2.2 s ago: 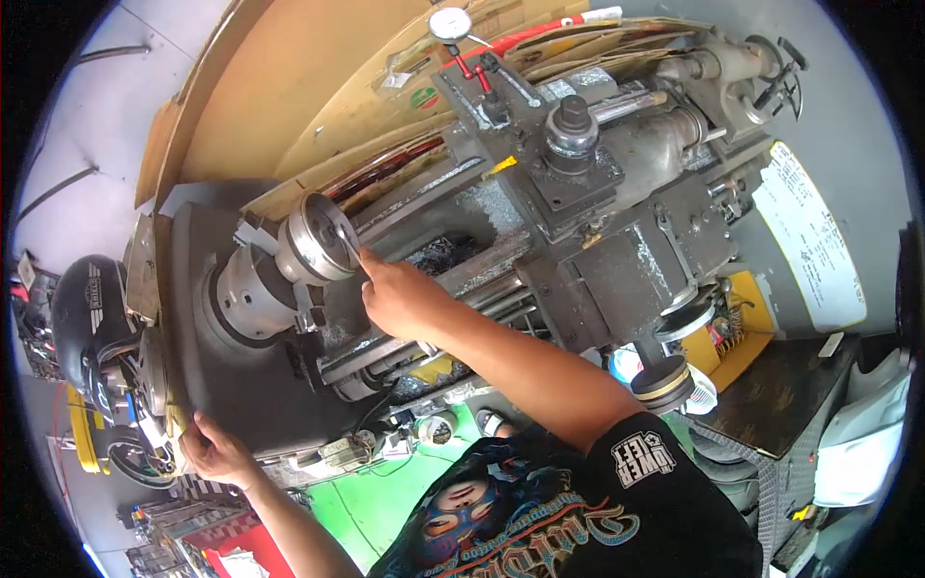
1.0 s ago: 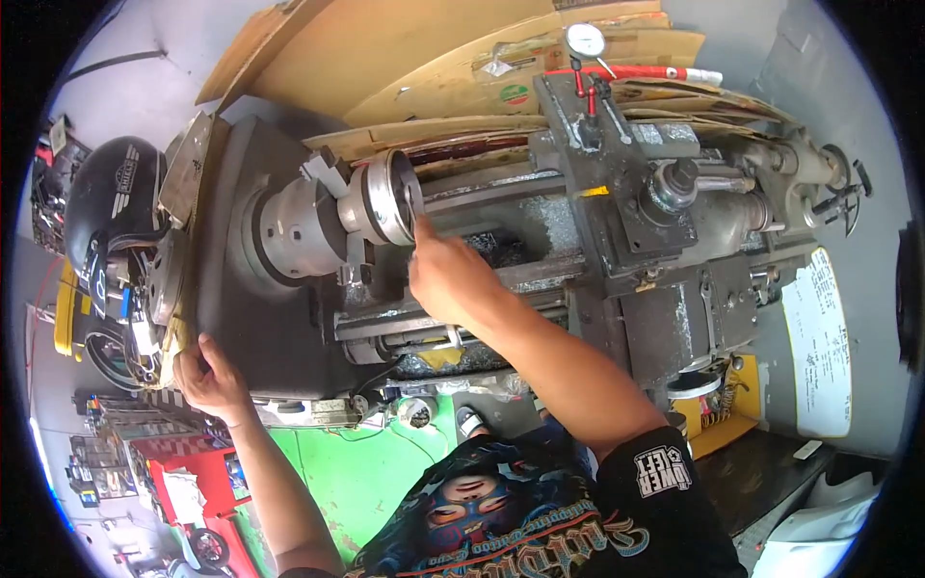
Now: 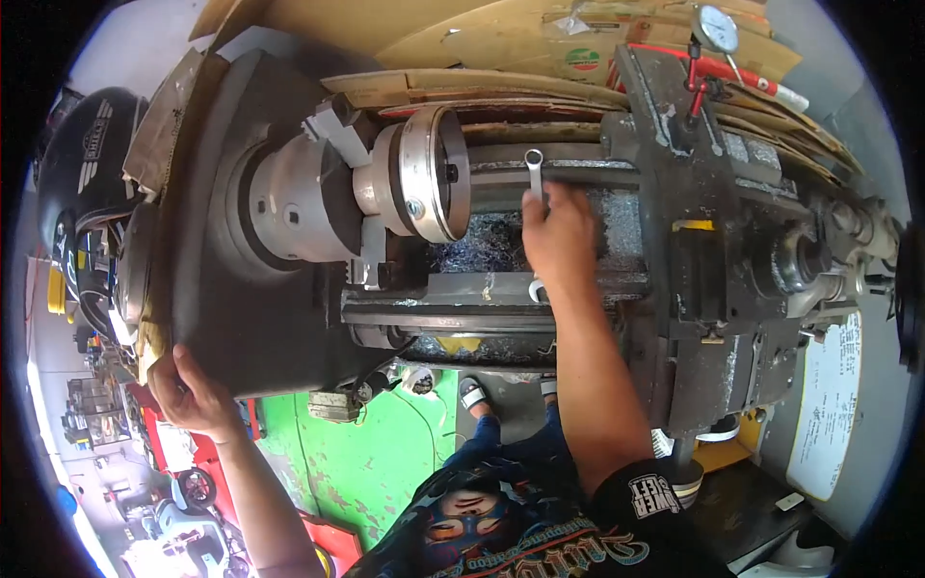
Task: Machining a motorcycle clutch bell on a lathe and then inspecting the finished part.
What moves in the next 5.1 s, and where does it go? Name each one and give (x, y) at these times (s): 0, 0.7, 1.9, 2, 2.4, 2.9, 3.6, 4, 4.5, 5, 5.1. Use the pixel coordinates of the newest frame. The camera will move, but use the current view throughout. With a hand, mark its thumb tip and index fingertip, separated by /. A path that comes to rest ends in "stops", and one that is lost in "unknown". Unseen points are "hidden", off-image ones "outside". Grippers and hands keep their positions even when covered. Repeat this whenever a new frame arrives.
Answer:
silver clutch bell: (432, 175) (432, 175) (445, 168) (465, 156) (452, 168) (452, 173) (476, 163) (451, 174) (464, 166) (460, 160) (445, 169)
steel combination wrench: (538, 223) (542, 242) stops
left hand: (175, 350)/(183, 356) (171, 358)/(182, 364) (440, 207)/(471, 175) (457, 199)/(492, 181) (476, 192)/(489, 171) (467, 196)/(485, 172) (482, 195)/(501, 174) (476, 205)/(488, 185) (468, 208)/(482, 188) stops
right hand: (537, 207)/(554, 193) (453, 164)/(460, 194) (481, 162)/(474, 150) (495, 163)/(490, 165) (474, 158)/(463, 156) (487, 155)/(472, 153) (500, 157)/(487, 149) (482, 145)/(465, 153) (482, 163)/(482, 159) (487, 178)/(487, 176) (477, 163)/(472, 150)

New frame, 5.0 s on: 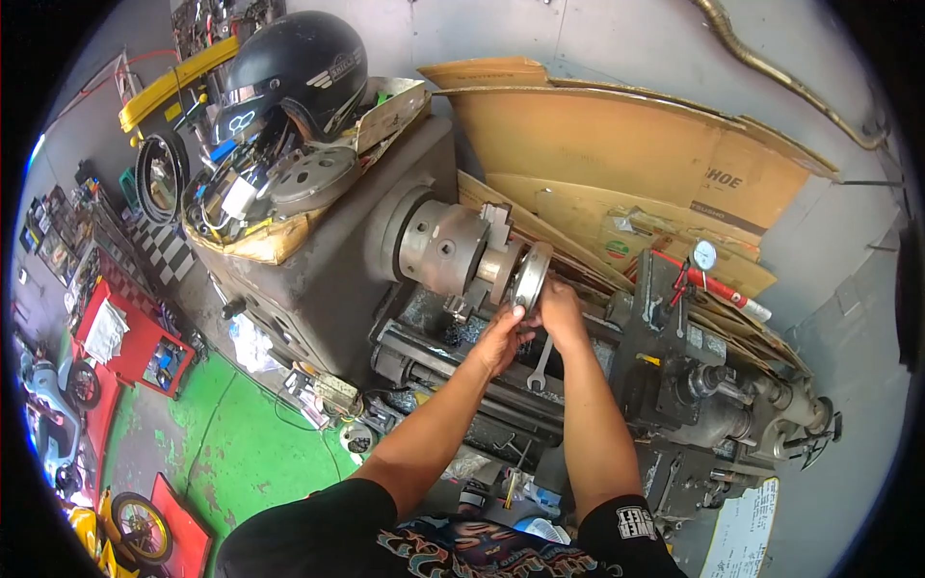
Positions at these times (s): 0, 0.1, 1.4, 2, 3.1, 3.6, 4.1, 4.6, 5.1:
silver clutch bell: (530, 279) (525, 279) (520, 275) (520, 277) (523, 281) (524, 280) (530, 282) (543, 329) (511, 369)
small metal bolt: hidden hidden hidden hidden hidden hidden hidden (556, 341) (680, 479)
left hand: (521, 311)/(533, 305) (517, 310)/(528, 304) (508, 301)/(525, 299) (513, 294)/(533, 296) (511, 297)/(528, 293) (512, 297)/(530, 294) (517, 301)/(533, 297) (521, 355)/(549, 320) (457, 359)/(518, 331)
right hand: (528, 299)/(526, 299) (535, 286)/(535, 277) (548, 277)/(540, 277) (534, 293)/(530, 296) (537, 284)/(535, 278) (538, 286)/(536, 278) (540, 299)/(537, 283) (566, 358)/(568, 337) (687, 488)/(690, 482)

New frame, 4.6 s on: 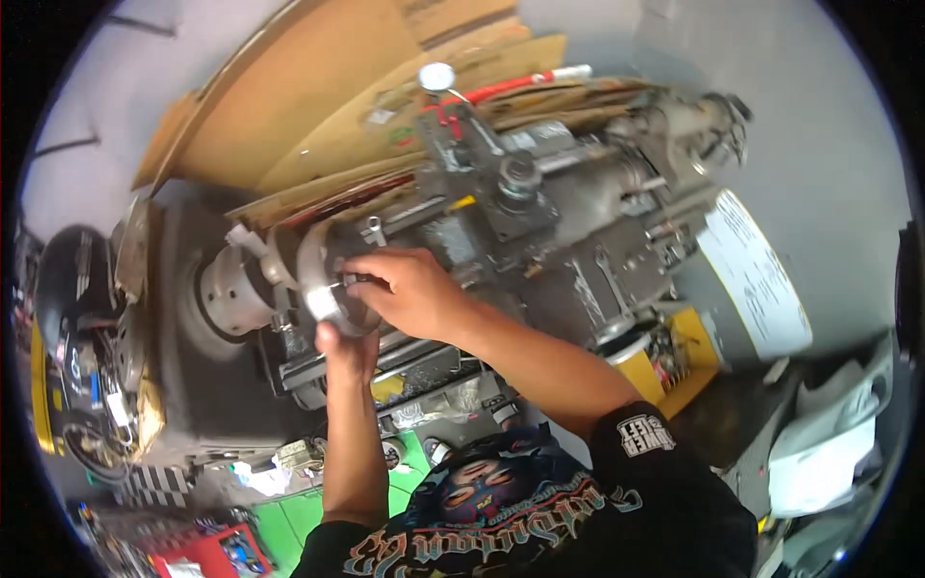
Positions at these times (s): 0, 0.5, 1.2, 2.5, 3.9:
silver clutch bell: (337, 277) (331, 337) (358, 405) outside outside
small metal bolt: (348, 279) (619, 270) hidden hidden hidden
left hand: (327, 319)/(346, 261) (276, 375)/(314, 302) (309, 402)/(352, 347) outside outside
right hand: (369, 283)/(356, 265) (633, 273)/(633, 264) (440, 480)/(326, 346) outside outside

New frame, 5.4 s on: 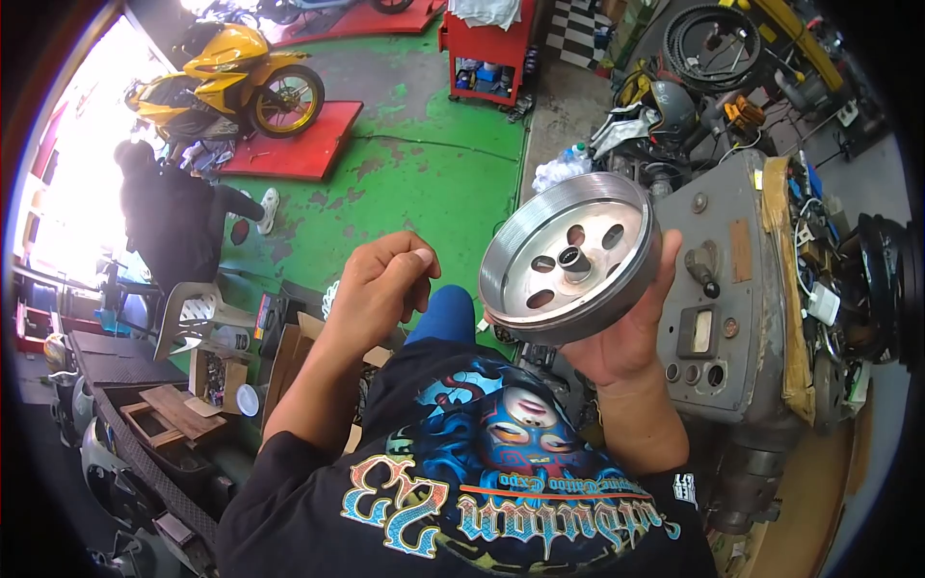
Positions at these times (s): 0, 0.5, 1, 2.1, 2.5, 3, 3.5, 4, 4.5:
silver clutch bell: (571, 260) (542, 154) (467, 9) outside (344, 6) outside outside outside outside
left hand: (422, 256)/(433, 279) (430, 150)/(437, 167) (368, 64)/(372, 71) outside/(371, 3) (328, 8)/(332, 10) outside outside outside outside
right hand: (676, 235)/(578, 191) (622, 137)/(505, 127) (480, 9)/(425, 8) outside outside outside outside outside outside

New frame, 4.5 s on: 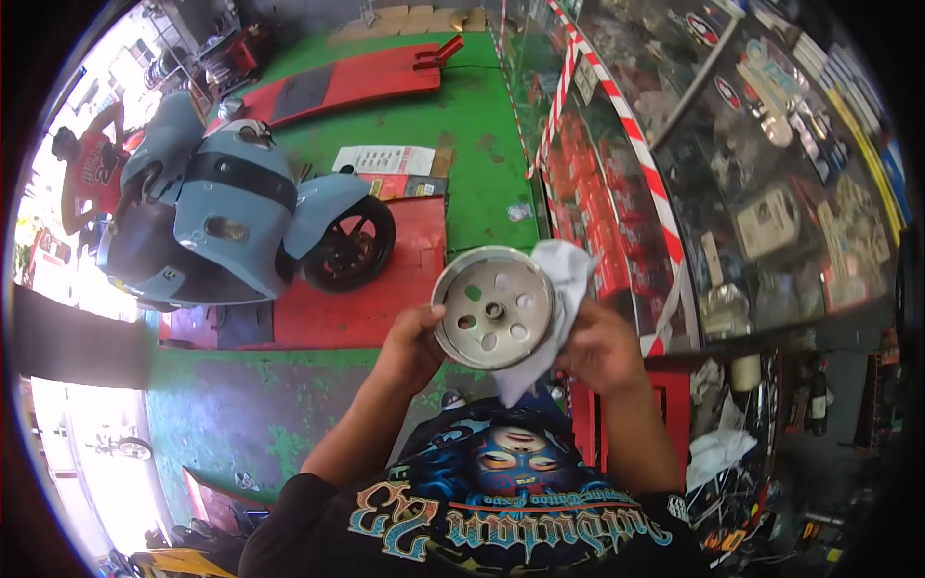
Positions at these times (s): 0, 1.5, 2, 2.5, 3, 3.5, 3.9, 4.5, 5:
silver clutch bell: (493, 308) (461, 34) (431, 6) outside outside (283, 0) (250, 19) (217, 45) (200, 58)
white cloth rag: (556, 311) (465, 36) (426, 6) outside outside outside (251, 7) (215, 35) (195, 53)
left hand: (436, 304)/(458, 302) (439, 42)/(444, 49) (399, 18)/(403, 28) outside outside (277, 12)/(279, 8) (247, 31)/(247, 26) (213, 56)/(211, 52) (198, 67)/(193, 65)
right hand: (579, 317)/(553, 309) (470, 26)/(446, 30) outside/(420, 0) outside outside outside (252, 5)/(242, 14) (220, 33)/(211, 42) (204, 49)/(194, 59)

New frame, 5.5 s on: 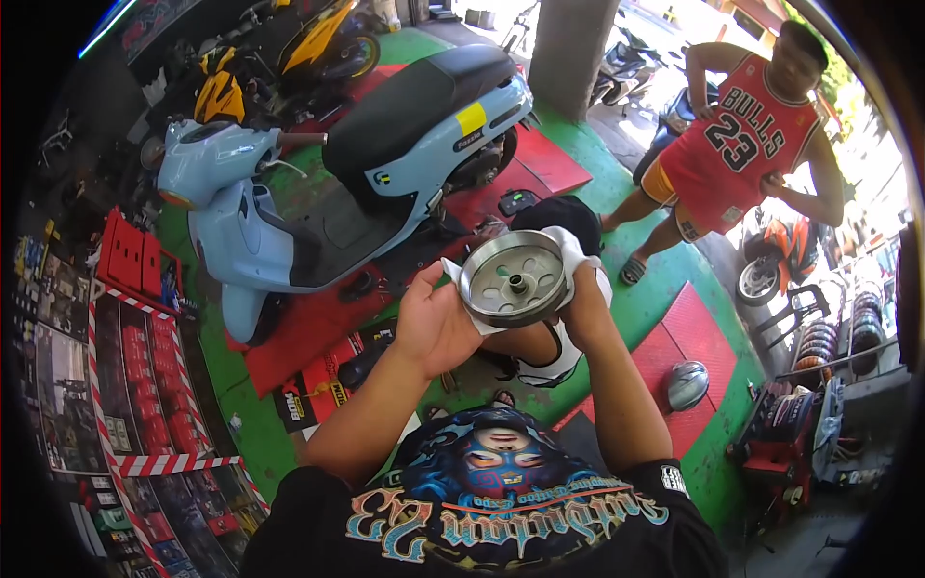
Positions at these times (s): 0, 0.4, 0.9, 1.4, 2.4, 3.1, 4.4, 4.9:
silver clutch bell: (515, 279) (517, 245) (574, 197) (576, 145) (593, 131) (591, 137) (600, 146) (599, 153)
white cloth rag: (546, 275) (514, 272) (574, 227) (588, 173) (601, 162) (596, 164) (602, 174) (599, 181)
left hand: (449, 267)/(504, 259) (465, 235)/(503, 233) (553, 191)/(570, 188) (581, 155)/(574, 149) (585, 138)/(588, 137) (562, 141)/(571, 144) (575, 144)/(585, 152) (572, 147)/(585, 158)
right hand: (568, 248)/(539, 248) (575, 221)/(548, 233) (598, 165)/(577, 183) (613, 140)/(586, 149) (626, 116)/(606, 127) (629, 113)/(607, 130) (636, 125)/(610, 139) (633, 134)/(609, 147)

